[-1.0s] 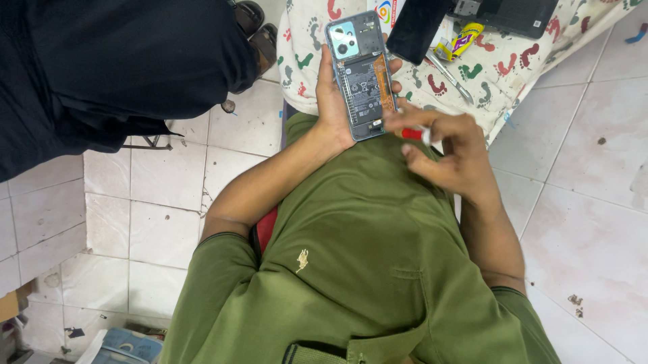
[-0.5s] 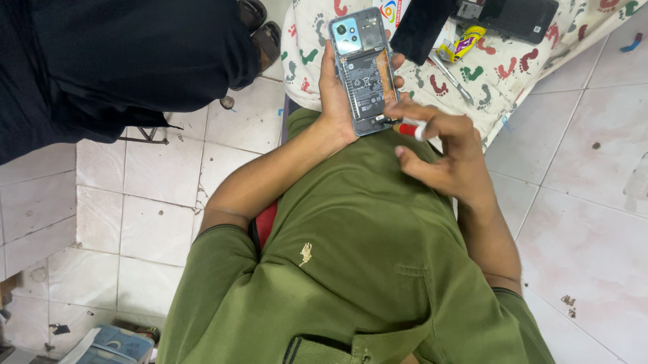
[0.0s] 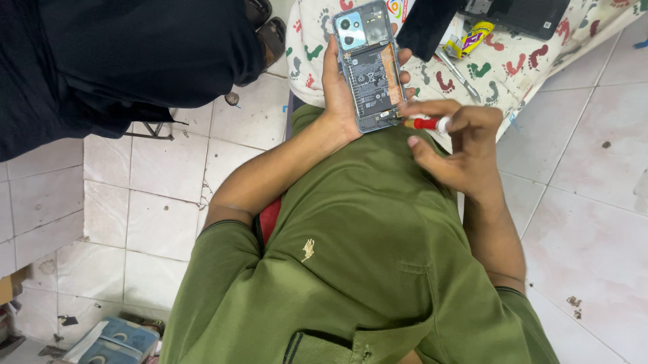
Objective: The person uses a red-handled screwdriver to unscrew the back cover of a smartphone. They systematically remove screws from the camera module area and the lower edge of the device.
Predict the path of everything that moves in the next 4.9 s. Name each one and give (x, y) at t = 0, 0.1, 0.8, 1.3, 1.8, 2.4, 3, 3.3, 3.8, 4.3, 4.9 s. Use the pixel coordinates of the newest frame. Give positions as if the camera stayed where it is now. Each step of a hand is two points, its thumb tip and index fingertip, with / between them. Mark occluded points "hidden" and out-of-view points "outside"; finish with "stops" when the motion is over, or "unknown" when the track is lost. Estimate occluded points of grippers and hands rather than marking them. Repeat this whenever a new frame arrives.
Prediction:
right hand: (412, 138)/(455, 125) (413, 129)/(467, 111) (460, 91)/(501, 75) (435, 109)/(486, 105) (418, 137)/(445, 128) (418, 130)/(457, 116) (419, 118)/(459, 107) (422, 115)/(467, 102) (419, 114)/(470, 97) (444, 84)/(481, 59) (459, 99)/(510, 96)

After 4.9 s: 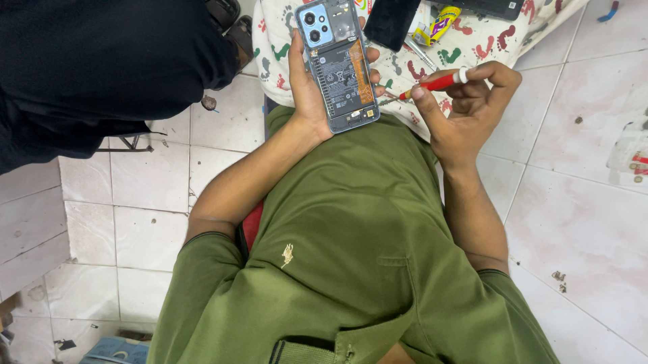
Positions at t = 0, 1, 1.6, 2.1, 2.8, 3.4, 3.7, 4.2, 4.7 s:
right hand: (422, 89)/(471, 81) (389, 116)/(429, 106) (388, 114)/(423, 99) (398, 111)/(434, 101) (396, 114)/(434, 104) (394, 123)/(433, 112) (394, 127)/(432, 114) (400, 112)/(443, 100) (420, 78)/(460, 51)

